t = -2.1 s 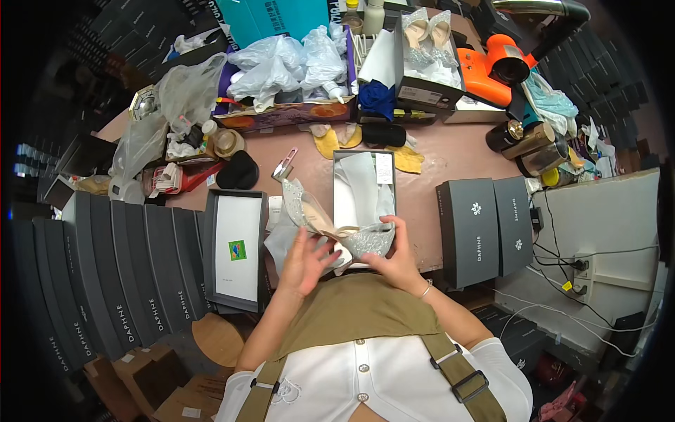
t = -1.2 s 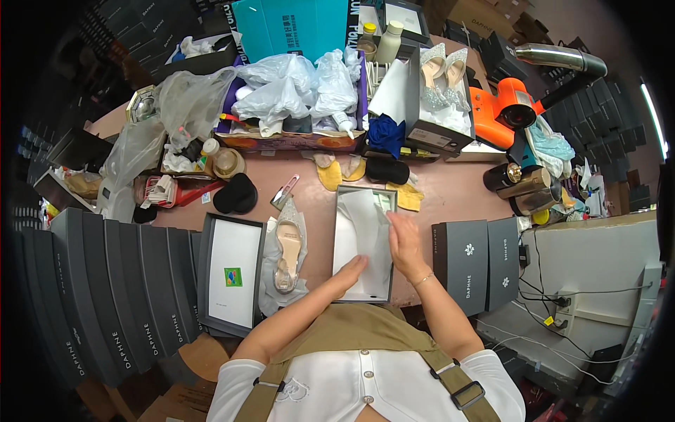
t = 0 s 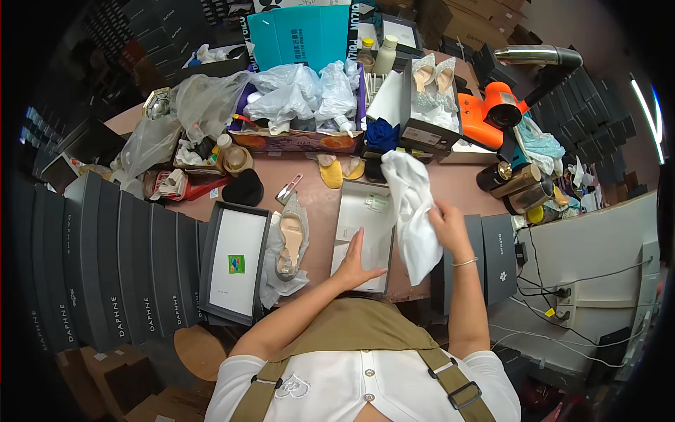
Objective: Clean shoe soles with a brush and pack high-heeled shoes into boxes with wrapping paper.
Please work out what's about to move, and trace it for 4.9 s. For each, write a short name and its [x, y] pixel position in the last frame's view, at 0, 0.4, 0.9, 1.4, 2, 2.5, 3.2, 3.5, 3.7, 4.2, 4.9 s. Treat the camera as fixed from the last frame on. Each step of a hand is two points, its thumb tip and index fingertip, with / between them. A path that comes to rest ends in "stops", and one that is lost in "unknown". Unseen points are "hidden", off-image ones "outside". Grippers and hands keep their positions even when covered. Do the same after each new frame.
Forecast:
silver glitter high-heeled shoe: hidden hidden hidden hidden hidden hidden [413, 239] [416, 199] [394, 214] [346, 272] [325, 261]
white fabric shoe bag: [413, 215] [426, 217] [353, 219] [324, 246] [339, 251] [336, 253] [350, 273] [350, 218] [357, 235] stops
crumpled white plastic wrap: hidden hidden hidden hidden hidden hidden hidden [395, 164] [376, 173] [335, 216] [304, 227]
translucent tissue paper sheet: [353, 256] [374, 268] hidden hidden hidden hidden hidden hidden hidden hidden hidden
left hand: [380, 267]/[360, 228] [363, 250]/[364, 249] [350, 241]/[357, 231] [311, 239]/[332, 227] [344, 276]/[340, 255] [307, 267]/[336, 263] [317, 289]/[320, 272] [351, 271]/[349, 263] [365, 251]/[371, 249] [323, 246]/[342, 243] [314, 254]/[335, 256]
right hand: [429, 214]/[430, 204] [440, 218]/[436, 207] [373, 210]/[373, 206] [324, 262]/[331, 254] [361, 233]/[373, 231] [367, 230]/[365, 230] [418, 238]/[409, 217] [425, 218]/[443, 200] [398, 248]/[415, 224] [343, 249]/[346, 247] [325, 214]/[322, 207]

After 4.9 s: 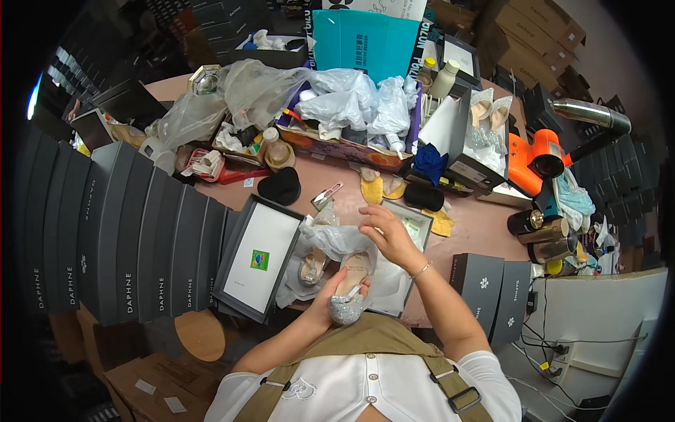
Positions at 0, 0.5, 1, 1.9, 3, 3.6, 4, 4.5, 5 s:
silver glitter high-heeled shoe: [313, 263] [313, 263] [313, 263] [313, 263] [313, 263] [321, 241] [380, 256] [403, 272] [397, 268]
silver glitter high-heeled shoe: [352, 276] [352, 280] [353, 265] [352, 290] [359, 274] [280, 266] [317, 258] [350, 264] [345, 266]
crumpled white plastic wrap: [337, 238] [338, 221] [387, 177] [415, 189] stops
left hand: [343, 267]/[363, 274] [349, 265]/[369, 278] [331, 252]/[363, 258] [329, 229]/[344, 228] [357, 282]/[363, 272] [277, 274]/[285, 272] [312, 269]/[317, 264] [347, 275]/[346, 269] [343, 275]/[344, 267]
right hand: [363, 232]/[362, 224] [372, 231]/[368, 226] [398, 201]/[403, 185] [327, 275]/[337, 265] [374, 278]/[379, 254] [315, 259]/[314, 262] [389, 279]/[384, 274] [406, 297]/[402, 295] [404, 295]/[403, 290]

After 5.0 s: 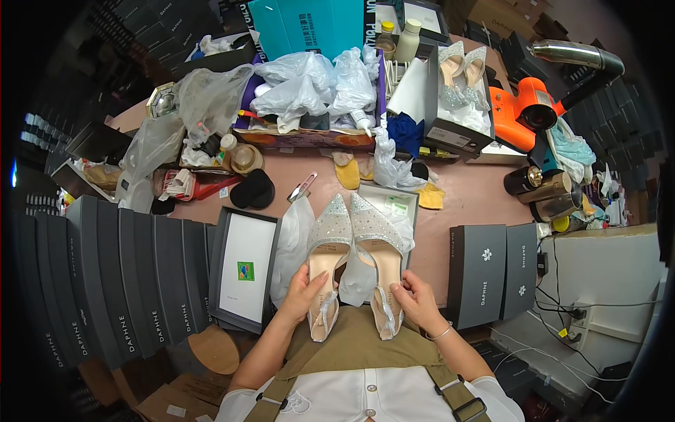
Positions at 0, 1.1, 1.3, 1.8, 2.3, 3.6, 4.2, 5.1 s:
silver glitter high-heeled shoe: [380, 261] [386, 261] [387, 260] [386, 256] [382, 252] [379, 259] [375, 242] [375, 242]
silver glitter high-heeled shoe: [328, 263] [323, 264] [323, 264] [321, 262] [319, 256] [323, 271] [287, 262] [279, 250]
crumpled white plastic wrap: [393, 167] [393, 167] [393, 167] [393, 167] [393, 167] [393, 167] [393, 167] [375, 168]
left hand: [326, 273]/[328, 263] [322, 276]/[319, 261] [322, 278]/[318, 261] [317, 275]/[312, 259] [315, 276]/[306, 256] [328, 274]/[356, 264] [297, 275]/[309, 258] [291, 262]/[309, 238]
right hand: [394, 286]/[393, 280] [397, 285]/[398, 275] [398, 284]/[399, 273] [396, 282]/[399, 270] [394, 275]/[396, 269] [395, 276]/[376, 279] [418, 236]/[414, 233] [389, 180]/[389, 159]

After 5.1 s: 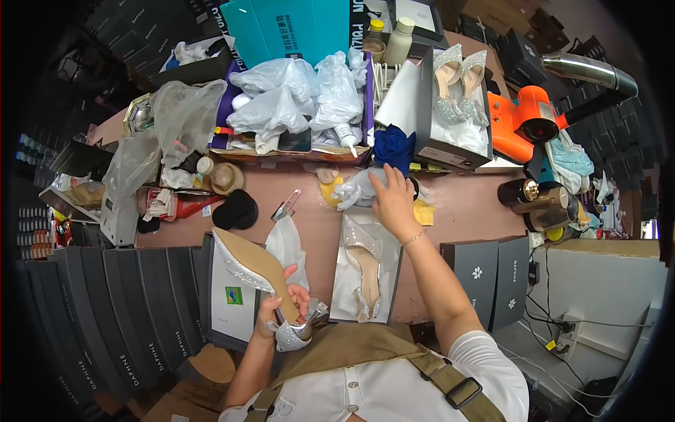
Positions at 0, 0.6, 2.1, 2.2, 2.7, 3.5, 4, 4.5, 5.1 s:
silver glitter high-heeled shoe: [364, 265] [364, 265] [364, 265] [364, 265] [364, 265] [319, 277] [293, 289] [311, 283] [318, 303]
silver glitter high-heeled shoe: [264, 283] [296, 251] [249, 291] [262, 296] [276, 297] stops
black sponge brush: [412, 187] [401, 189] [295, 336] [321, 342] [417, 291] [336, 321] [360, 316] [313, 322] [417, 200]
left hand: [277, 297]/[293, 267] [298, 247]/[310, 234] [269, 316]/[280, 275] [290, 326]/[299, 290] [352, 288]/[341, 271] [321, 279]/[331, 276] [287, 288]/[306, 279] [290, 296]/[317, 284] [304, 335]/[329, 315]
right hand: [376, 200]/[375, 178] [405, 201]/[406, 184] [318, 350]/[295, 339] [345, 352]/[321, 345] [418, 298]/[418, 283] [348, 339]/[336, 328] [373, 331]/[359, 324] [337, 340]/[315, 332] [417, 209]/[420, 197]

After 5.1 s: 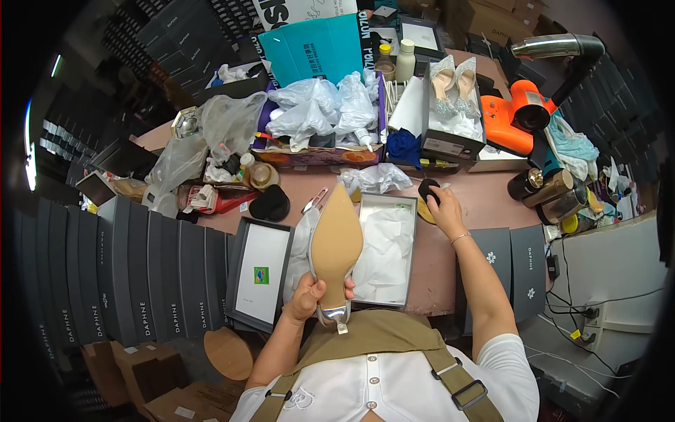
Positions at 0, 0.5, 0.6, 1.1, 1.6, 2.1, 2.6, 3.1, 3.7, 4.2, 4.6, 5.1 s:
silver glitter high-heeled shoe: [335, 253] [330, 267] [331, 267] [321, 267] [320, 252] [297, 251] [307, 277] [273, 264] [268, 270] [270, 271] [305, 273] [339, 280]
black sponge brush: [429, 191] [441, 180] [436, 181] [442, 187] stops
yellow and white cleaning cloth: [355, 194] [355, 194] [355, 194] [354, 184] [354, 196] [354, 198] [328, 254] [251, 162] [300, 145] [254, 179] [326, 267] [349, 260]
small clear bottle with white cap: [254, 168] [254, 168] [254, 168] [254, 168] [254, 168] [254, 168] [254, 168] [253, 175] [271, 154] [251, 183] [253, 169] [253, 169]
left hand: [321, 284]/[346, 277] [318, 289]/[340, 279] [323, 290]/[340, 284] [327, 293]/[337, 285] [327, 277]/[339, 273] [305, 272]/[318, 263] [312, 287]/[330, 283] [272, 276]/[294, 272] [268, 290]/[294, 273] [281, 289]/[291, 278] [323, 299]/[329, 293] [357, 308]/[358, 307]
right hand: [430, 197]/[432, 188] [445, 188]/[451, 173] [443, 183]/[445, 171] [363, 187]/[368, 184] [344, 183]/[354, 173] [363, 178]/[360, 174] [325, 266]/[326, 248] [260, 165]/[244, 154] [297, 136]/[301, 118] [265, 173]/[247, 161] [328, 276]/[316, 262] [355, 262]/[346, 252]

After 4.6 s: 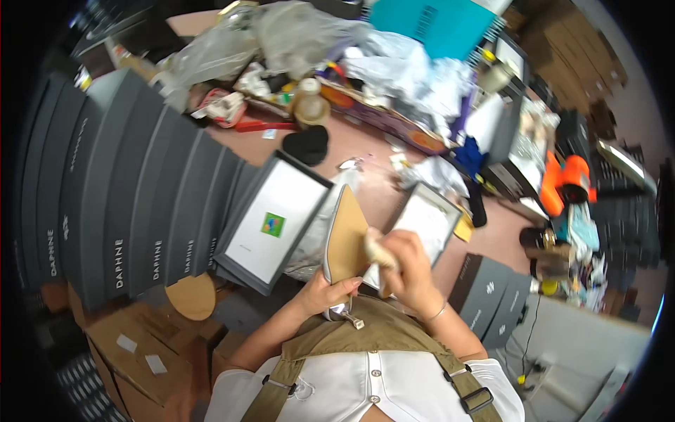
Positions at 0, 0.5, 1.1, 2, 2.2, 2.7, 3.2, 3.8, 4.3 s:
silver glitter high-heeled shoe: [345, 248] [384, 269] [373, 278] [380, 282] [388, 261] [387, 276] [393, 259] [430, 242] [430, 242]
silver glitter high-heeled shoe: [346, 237] [346, 237] [346, 237] [346, 237] [346, 237] [346, 237] [340, 229] [335, 223] [327, 229]
yellow and white cleaning cloth: [380, 253] [419, 261] [404, 287] [407, 251] [382, 299] [404, 304] [385, 275] [457, 267] [434, 267]
left hand: [356, 282]/[362, 276] [384, 300]/[383, 299] [368, 308]/[375, 297] [378, 305]/[383, 299] [374, 304]/[380, 293] [375, 309]/[385, 294] [375, 304]/[387, 287] [348, 252]/[339, 235] [338, 253]/[329, 248]
right hand: [380, 265]/[377, 247] [410, 258]/[409, 246] [392, 290]/[399, 278] [389, 280]/[394, 275] [381, 296]/[388, 291] [401, 307]/[409, 302] [389, 274]/[396, 270] [461, 247]/[455, 243] [436, 255]/[430, 254]

